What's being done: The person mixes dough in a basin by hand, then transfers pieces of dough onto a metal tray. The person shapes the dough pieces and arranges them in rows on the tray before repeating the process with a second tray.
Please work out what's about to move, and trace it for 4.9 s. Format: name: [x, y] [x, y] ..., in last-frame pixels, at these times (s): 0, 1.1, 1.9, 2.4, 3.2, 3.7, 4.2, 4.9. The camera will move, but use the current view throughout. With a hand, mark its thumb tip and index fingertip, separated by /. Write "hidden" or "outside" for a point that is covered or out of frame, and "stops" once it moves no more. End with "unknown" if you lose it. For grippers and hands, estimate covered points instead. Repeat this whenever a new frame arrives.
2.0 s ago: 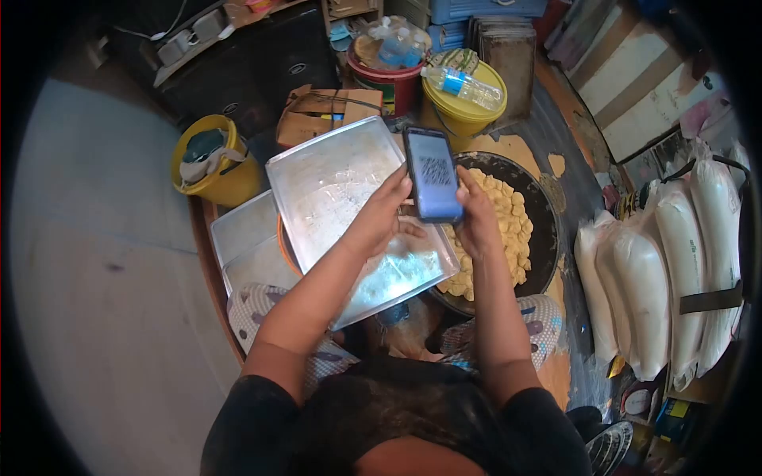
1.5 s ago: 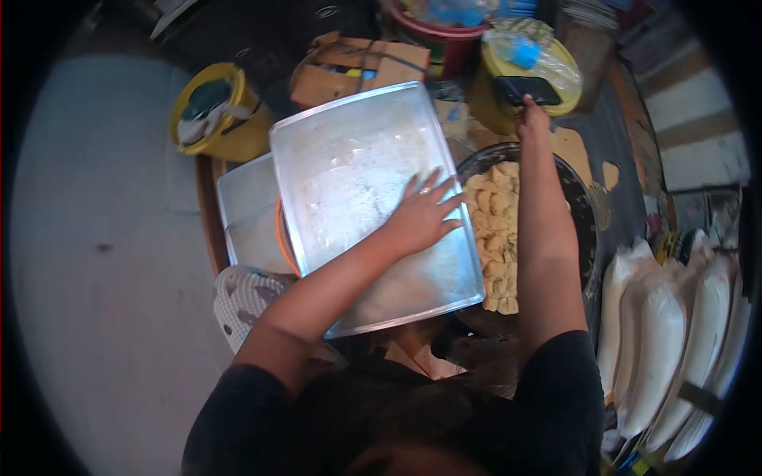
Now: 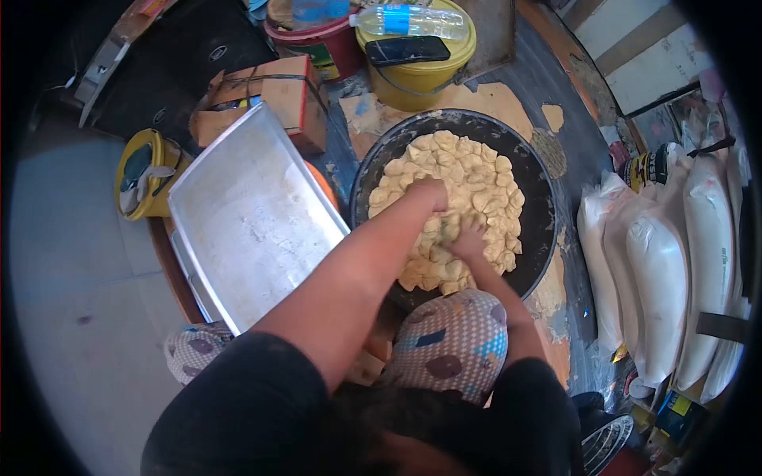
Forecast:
metal baking tray: [254, 220] [254, 220] [254, 220] [254, 220] [254, 220] [257, 243] [275, 224] [273, 228]
bunch of dough pieces: [441, 238] [437, 258] [429, 252] [431, 242] [231, 243] [248, 272] stops
left hand: [447, 213]/[441, 194] [427, 256]/[432, 215] [424, 259]/[424, 226] [431, 236]/[431, 222] [228, 266]/[216, 212] [234, 293]/[205, 265] [220, 266]/[210, 252] [190, 204]/[185, 194]
right hand: [438, 242]/[463, 214] [436, 276]/[448, 245] [424, 267]/[434, 229] [439, 258]/[436, 232] [241, 249]/[212, 203] [307, 237]/[313, 198] [369, 258]/[378, 225] [243, 227]/[226, 209]

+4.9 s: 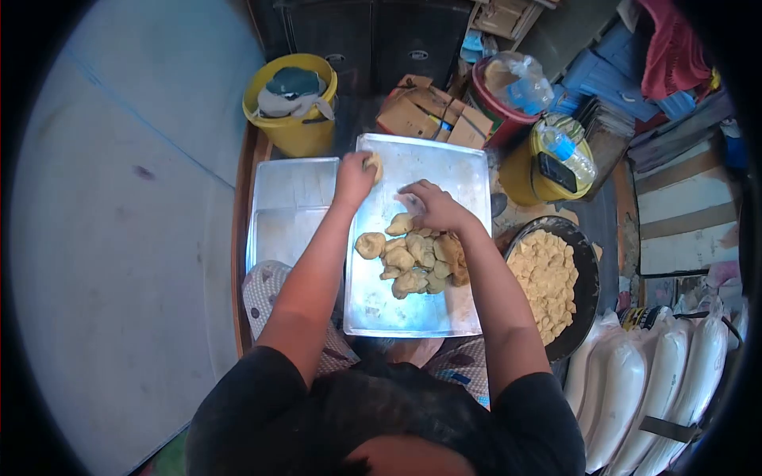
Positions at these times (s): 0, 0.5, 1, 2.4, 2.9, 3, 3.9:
left hand: [374, 167]/[370, 156] [380, 166]/[377, 150] [397, 179]/[395, 161] [431, 171]/[438, 156] [397, 167]/[395, 146] [407, 172]/[408, 154] [385, 198]/[376, 185]
right hand: [419, 221]/[408, 197] [411, 173]/[418, 161] [414, 157]/[413, 156] [463, 172]/[467, 165] [436, 177]/[441, 158] [438, 175]/[444, 155] [428, 191]/[430, 185]

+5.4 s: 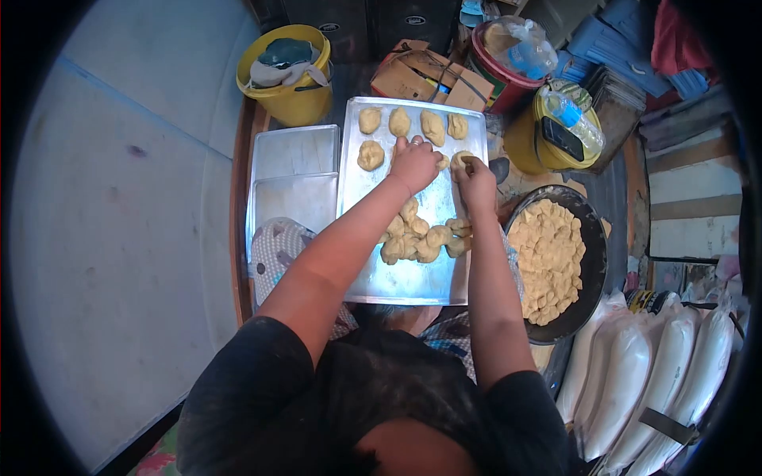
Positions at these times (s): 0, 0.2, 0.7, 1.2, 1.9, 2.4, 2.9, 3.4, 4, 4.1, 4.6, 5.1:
bunch of dough pieces: [420, 236] [420, 236] [420, 236] [420, 236] [420, 236] [420, 236] [406, 243] [413, 194] stops
left hand: [433, 171]/[437, 162] [404, 186]/[405, 172] [366, 188]/[357, 184] [383, 198]/[379, 183] [419, 202]/[424, 183] [386, 191]/[378, 171] [368, 244]/[360, 233] [402, 243]/[401, 219] [429, 276]/[434, 255] [414, 286]/[419, 271] [371, 262]/[367, 246] [402, 275]/[407, 254]
right hand: [455, 165]/[464, 157] [430, 185]/[437, 175] [403, 207]/[413, 188] [454, 206]/[466, 189] [460, 170]/[470, 152] [434, 211]/[439, 180] [399, 278]/[392, 246] [444, 240]/[449, 214] [460, 250]/[475, 231] [461, 270]/[469, 252] [418, 277]/[418, 259] [435, 274]/[448, 254]

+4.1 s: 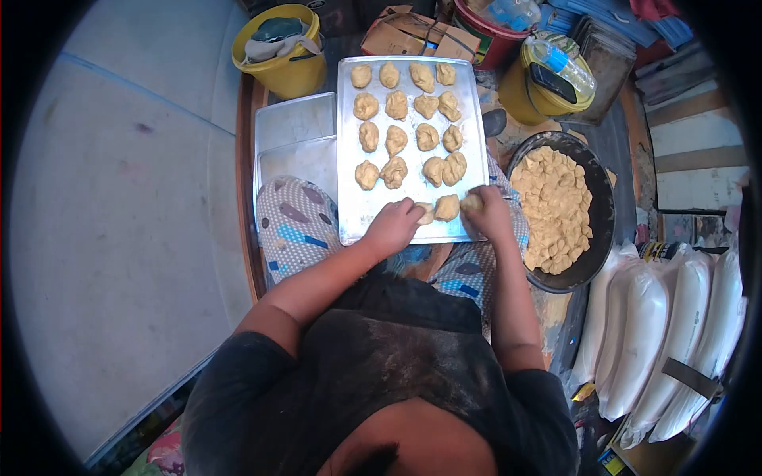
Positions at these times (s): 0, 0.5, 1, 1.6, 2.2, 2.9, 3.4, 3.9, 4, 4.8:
metal baking tray: [295, 167] [295, 167] [295, 167] [295, 167] [295, 167] [295, 167] [295, 167] [295, 167] [279, 183] [284, 174]
left hand: [418, 224]/[421, 209] [372, 201]/[367, 185] [404, 211]/[406, 189] [380, 221]/[384, 202] [442, 179]/[442, 161] [420, 214]/[419, 196] [380, 219]/[379, 199] [253, 199]/[241, 187] [251, 209]/[241, 206] [251, 235]/[252, 230]
right hand: [464, 206]/[470, 188] [420, 214]/[418, 194] [437, 209]/[447, 186] [458, 179]/[450, 165] [521, 228]/[530, 229] [454, 171]/[463, 154] [436, 226]/[437, 202] [428, 143]/[427, 117] [402, 135]/[398, 110] [347, 180]/[342, 162]

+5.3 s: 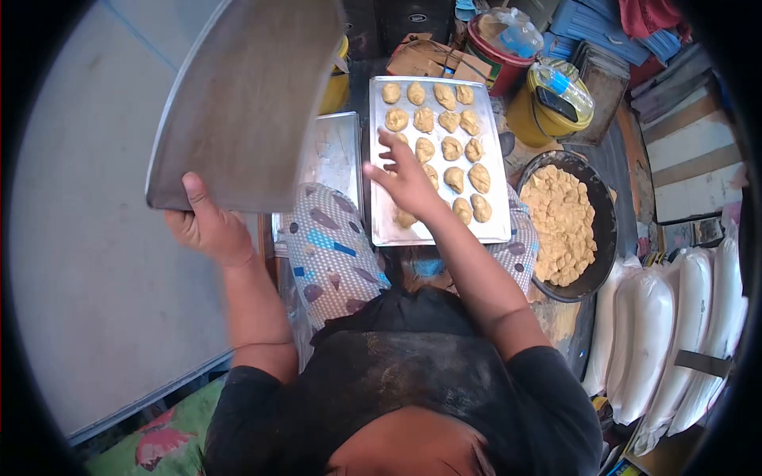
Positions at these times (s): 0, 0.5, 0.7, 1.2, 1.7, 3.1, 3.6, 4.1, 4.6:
metal baking tray: [248, 101] [431, 181] [441, 167] [432, 167] [427, 163] [427, 154] stops
bunch of dough pieces: hidden hidden hidden hidden hidden [528, 246] [529, 245] [577, 169] [446, 166]
left hand: [186, 176]/[183, 158] [365, 206]/[363, 193] [378, 230]/[376, 212] [398, 233]/[418, 252] [385, 232]/[401, 251] [524, 238]/[537, 220] [530, 230]/[528, 226] [562, 172]/[565, 157] [425, 153]/[423, 134]
right hand: [366, 165]/[381, 130] [503, 174]/[528, 167] [516, 169]/[540, 157] [498, 154]/[502, 152] [496, 146]/[500, 144] [519, 251]/[550, 244] [534, 251]/[542, 240] [592, 182]/[601, 165] [470, 178]/[455, 145]

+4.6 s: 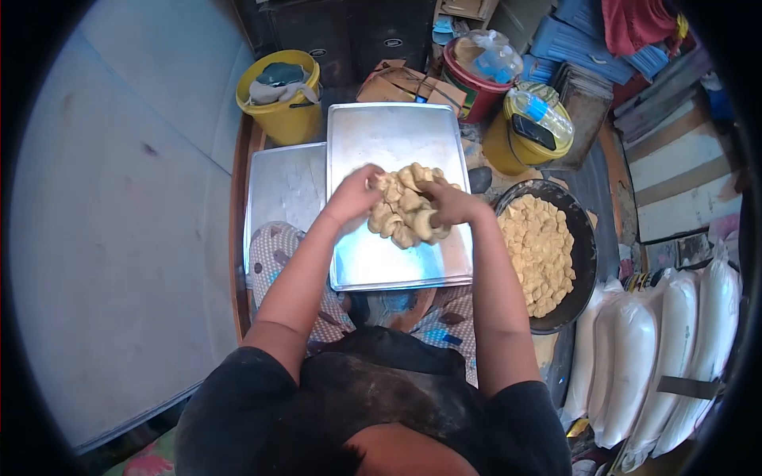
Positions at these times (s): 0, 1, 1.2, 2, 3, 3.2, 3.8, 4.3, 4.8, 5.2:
left hand: [383, 195]/[383, 173] [380, 132]/[377, 109] [383, 128]/[377, 111] [371, 116]/[371, 111] [363, 117]/[361, 106] [345, 125]/[341, 115] [362, 150]/[355, 137] [372, 141]/[369, 132] [400, 148]/[400, 145] [391, 149]/[388, 139]
right hand: [431, 218]/[418, 183] [410, 166]/[399, 150] [409, 121]/[415, 109] [412, 129]/[413, 113] [409, 128]/[409, 105] [430, 163]/[431, 144] [398, 168]/[399, 160] [406, 184]/[399, 171] [432, 183]/[431, 169] [428, 146]/[432, 135]

